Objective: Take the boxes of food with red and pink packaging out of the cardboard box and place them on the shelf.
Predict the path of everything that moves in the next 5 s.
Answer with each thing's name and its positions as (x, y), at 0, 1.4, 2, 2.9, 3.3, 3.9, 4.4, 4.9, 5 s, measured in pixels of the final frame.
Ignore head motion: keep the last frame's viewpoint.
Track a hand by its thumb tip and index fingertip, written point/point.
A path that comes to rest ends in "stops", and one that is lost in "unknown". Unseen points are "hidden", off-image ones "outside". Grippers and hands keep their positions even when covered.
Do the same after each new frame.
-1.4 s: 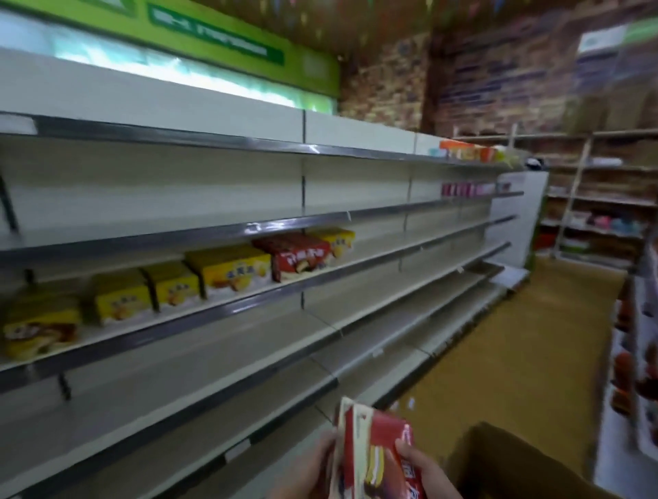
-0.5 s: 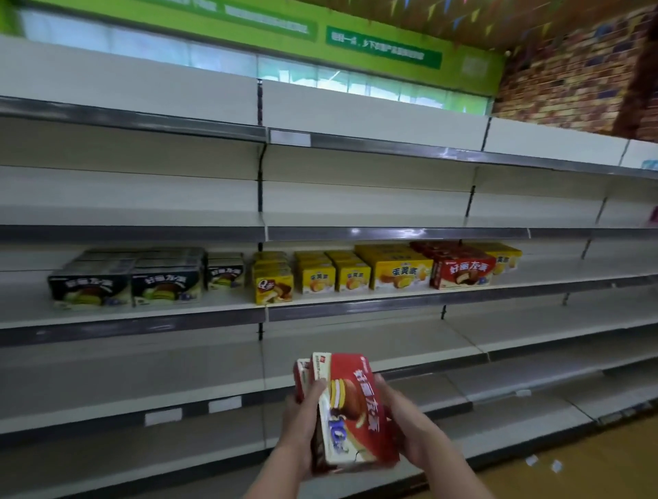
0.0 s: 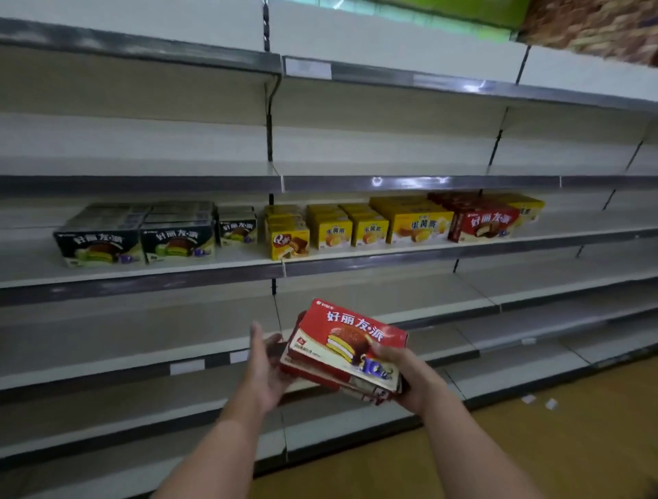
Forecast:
pair of red Choco Pie boxes: (344, 348) (476, 271) (528, 257) (599, 228) (589, 217) (587, 213) (572, 210) (555, 205) (553, 205)
left hand: (270, 321)/(298, 341) (463, 254)/(455, 269) (514, 246)/(499, 251) (587, 223)/(571, 221) (578, 223)/(571, 218) (574, 220)/(550, 210) (557, 213)/(543, 205) (543, 207)/(527, 200) (543, 207)/(527, 201)
right hand: (363, 351)/(360, 356) (492, 269)/(502, 279) (544, 259)/(549, 266) (613, 228)/(614, 228) (599, 216)/(599, 215) (585, 216)/(585, 210) (572, 209)/(569, 206) (556, 207)/(553, 202) (553, 207)/(552, 202)

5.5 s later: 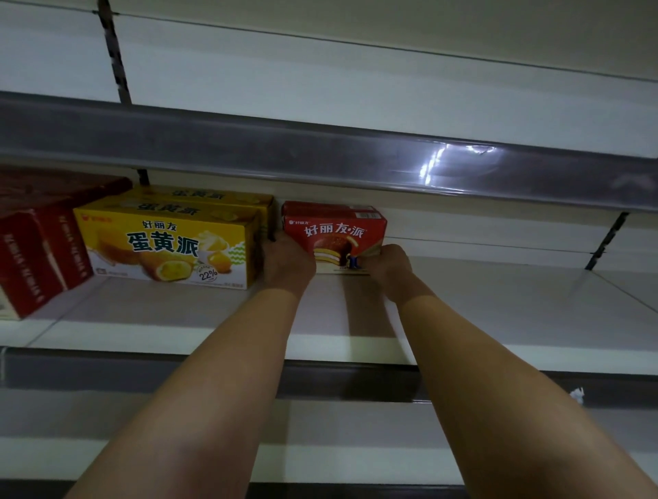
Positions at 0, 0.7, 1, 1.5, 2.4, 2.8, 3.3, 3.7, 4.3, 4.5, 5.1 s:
pair of red Choco Pie boxes: (334, 239) (336, 260) (331, 239) stops
left hand: (299, 248)/(278, 236) (298, 264)/(296, 265) (256, 284)/(258, 274) outside unknown
right hand: (359, 258)/(367, 260) (358, 270)/(361, 273) (344, 280)/(356, 278) (219, 419)/(237, 370) unknown

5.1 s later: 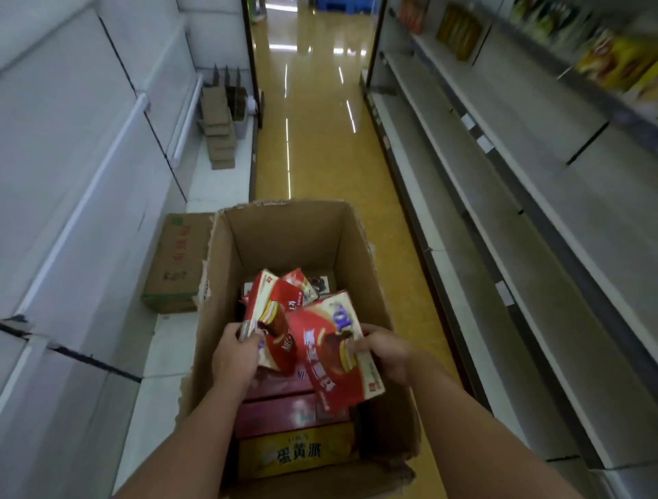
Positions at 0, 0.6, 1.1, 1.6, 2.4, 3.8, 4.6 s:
pair of red Choco Pie boxes: (314, 342) (331, 277) (390, 289) (492, 293) outside hidden hidden
left hand: (259, 331)/(254, 328) (343, 318)/(346, 304) (321, 274)/(336, 287) (453, 271)/(410, 257) outside unknown
right hand: (345, 350)/(336, 340) (359, 275)/(356, 275) (449, 260)/(422, 274) (519, 296)/(508, 306) outside unknown

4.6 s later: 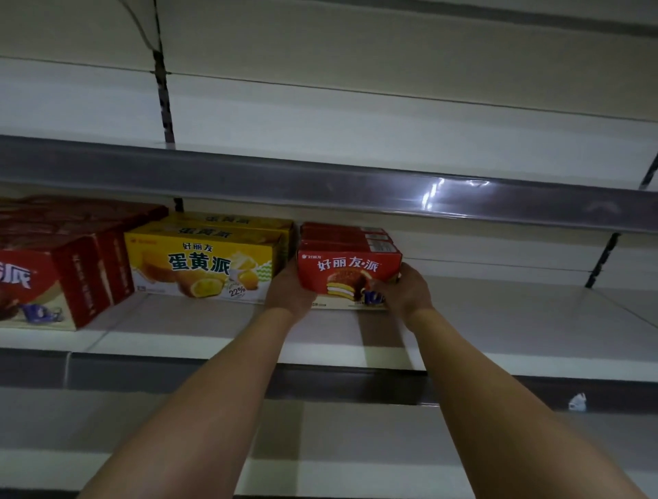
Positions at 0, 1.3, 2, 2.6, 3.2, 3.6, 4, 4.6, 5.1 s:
pair of red Choco Pie boxes: (349, 276) (334, 268) stops
left hand: (322, 285)/(311, 260) (264, 324)/(262, 313) outside unknown
right hand: (364, 281)/(382, 272) (374, 317)/(375, 324) outside unknown

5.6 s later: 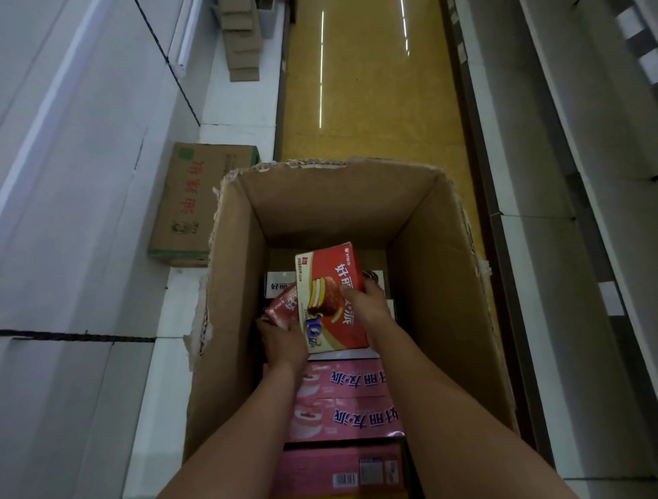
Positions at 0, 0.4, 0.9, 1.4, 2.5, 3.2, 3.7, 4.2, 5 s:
pair of red Choco Pie boxes: (324, 300) (339, 314) (365, 329) (424, 397) outside hidden hidden hidden hidden
left hand: (295, 315)/(269, 314) (299, 313)/(290, 319) (296, 296)/(282, 306) (400, 373)/(365, 353) unknown
right hand: (337, 283)/(344, 282) (359, 294)/(369, 295) (400, 315)/(403, 300) (480, 399)/(457, 350) unknown

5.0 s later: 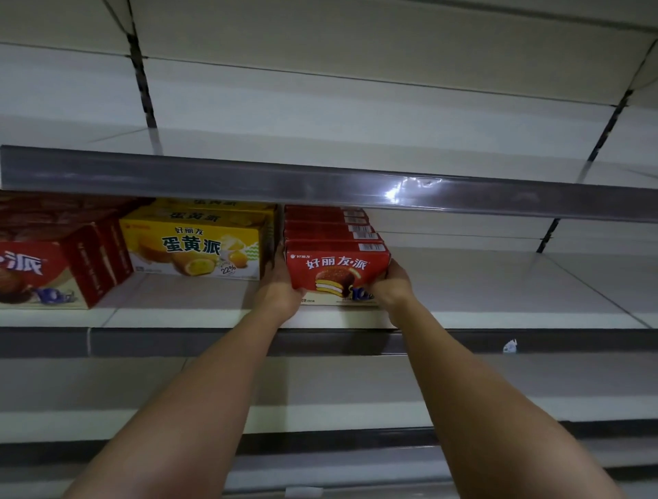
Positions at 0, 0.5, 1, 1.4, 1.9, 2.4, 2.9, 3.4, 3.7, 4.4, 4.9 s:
left hand: (305, 289)/(280, 241) (299, 282)/(284, 265) (268, 324)/(253, 322) outside unknown
right hand: (357, 268)/(364, 262) (365, 275)/(371, 273) (388, 303)/(384, 308) (329, 399)/(324, 387) unknown

